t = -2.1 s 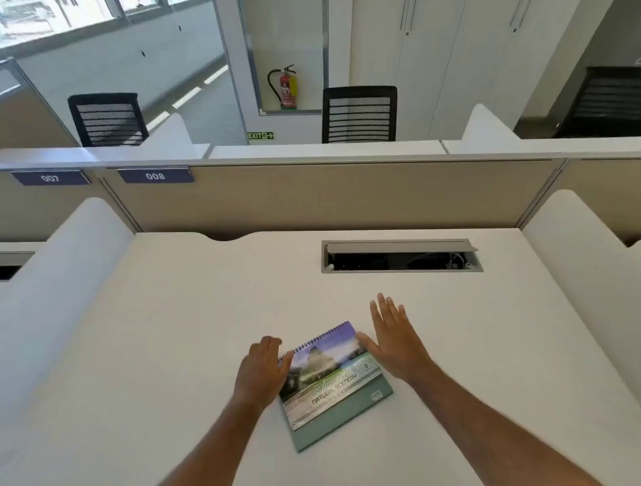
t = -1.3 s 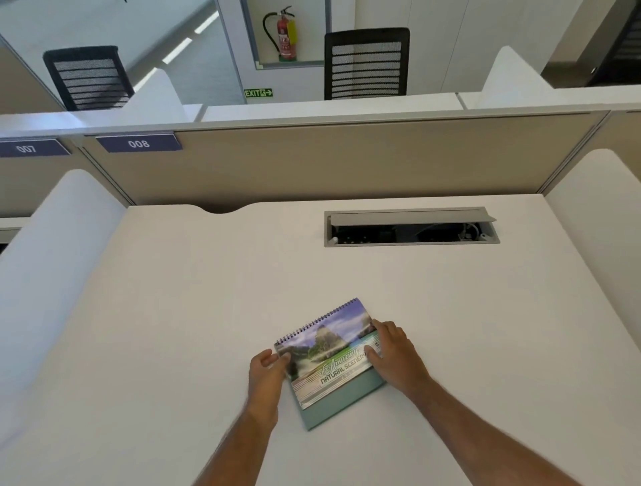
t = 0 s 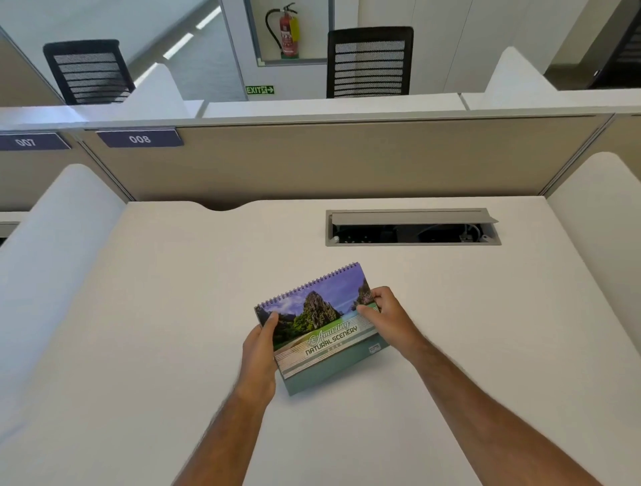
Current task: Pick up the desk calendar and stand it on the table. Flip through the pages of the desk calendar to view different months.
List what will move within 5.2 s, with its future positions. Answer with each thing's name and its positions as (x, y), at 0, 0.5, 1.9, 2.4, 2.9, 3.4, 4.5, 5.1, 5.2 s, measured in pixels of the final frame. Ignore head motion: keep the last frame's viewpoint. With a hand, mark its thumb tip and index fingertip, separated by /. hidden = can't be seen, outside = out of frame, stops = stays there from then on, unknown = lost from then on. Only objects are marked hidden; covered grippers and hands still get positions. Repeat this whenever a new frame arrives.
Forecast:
spiral-bound desk calendar: (322, 328) (304, 292) (279, 241) stops
left hand: (277, 316)/(287, 322) (255, 279)/(270, 281) (258, 270)/(239, 253) (256, 280)/(236, 269) (245, 272)/(244, 277) (241, 273)/(239, 277) (211, 238)/(218, 236) (246, 271)/(236, 266) (247, 268)/(239, 268)
right hand: (357, 304)/(365, 298) (353, 271)/(350, 271) (324, 225)/(312, 224) (323, 223)/(313, 226) (325, 207)/(310, 220) (331, 201)/(310, 219) stops

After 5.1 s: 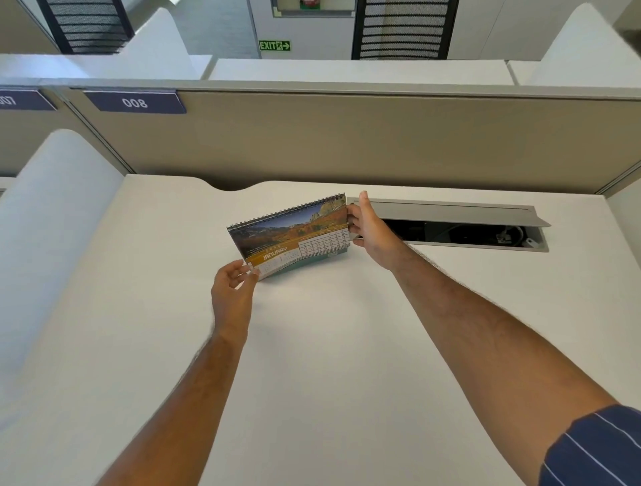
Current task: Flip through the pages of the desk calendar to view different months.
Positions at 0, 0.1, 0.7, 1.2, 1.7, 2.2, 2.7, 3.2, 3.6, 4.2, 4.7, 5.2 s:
left hand: (254, 270)/(243, 263) (256, 266)/(247, 265) (246, 267)/(246, 261) (230, 252)/(249, 245) (207, 218)/(235, 214) (230, 261)/(229, 254) (256, 270)/(250, 263) (216, 257)/(263, 253) (192, 236)/(246, 230) (196, 215)/(235, 215) (257, 268)/(256, 254) (252, 270)/(246, 267)

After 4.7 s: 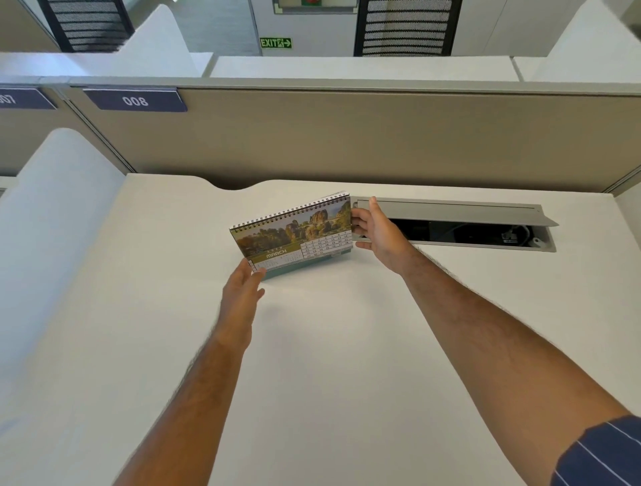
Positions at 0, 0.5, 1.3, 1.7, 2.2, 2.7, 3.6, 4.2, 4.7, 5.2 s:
left hand: (260, 269)/(258, 255) (254, 271)/(249, 267) (251, 271)/(253, 273) (246, 270)/(252, 274) (229, 243)/(249, 234) (199, 205)/(240, 208) (257, 273)/(247, 258) (257, 272)/(255, 279) (251, 272)/(250, 277) (241, 263)/(252, 256)

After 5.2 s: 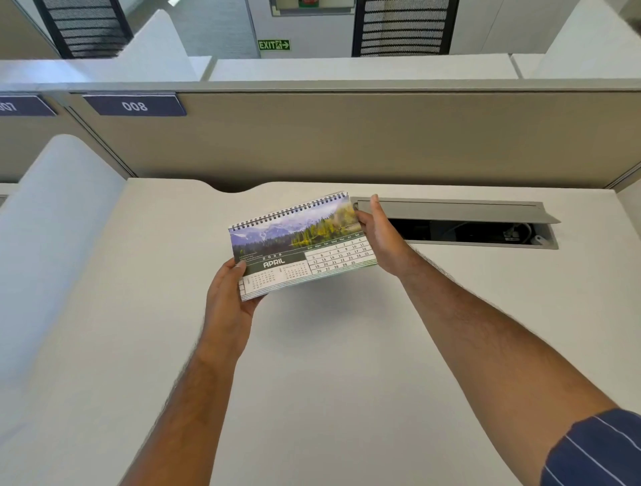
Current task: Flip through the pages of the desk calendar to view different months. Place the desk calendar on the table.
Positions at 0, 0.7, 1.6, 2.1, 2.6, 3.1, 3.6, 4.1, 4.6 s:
left hand: (242, 266)/(253, 259) (205, 214)/(233, 211) (260, 274)/(252, 266) (270, 272)/(277, 270) (234, 239)/(257, 234) (193, 218)/(241, 215) (204, 235)/(240, 229) (241, 286)/(259, 282) (297, 330)/(291, 311)
right hand: (370, 199)/(336, 220) (370, 200)/(340, 220) (369, 200)/(340, 220) (369, 202)/(339, 221) (371, 199)/(340, 213) (370, 199)/(340, 221) (368, 200)/(340, 221) (371, 214)/(346, 227) (383, 288)/(372, 292)

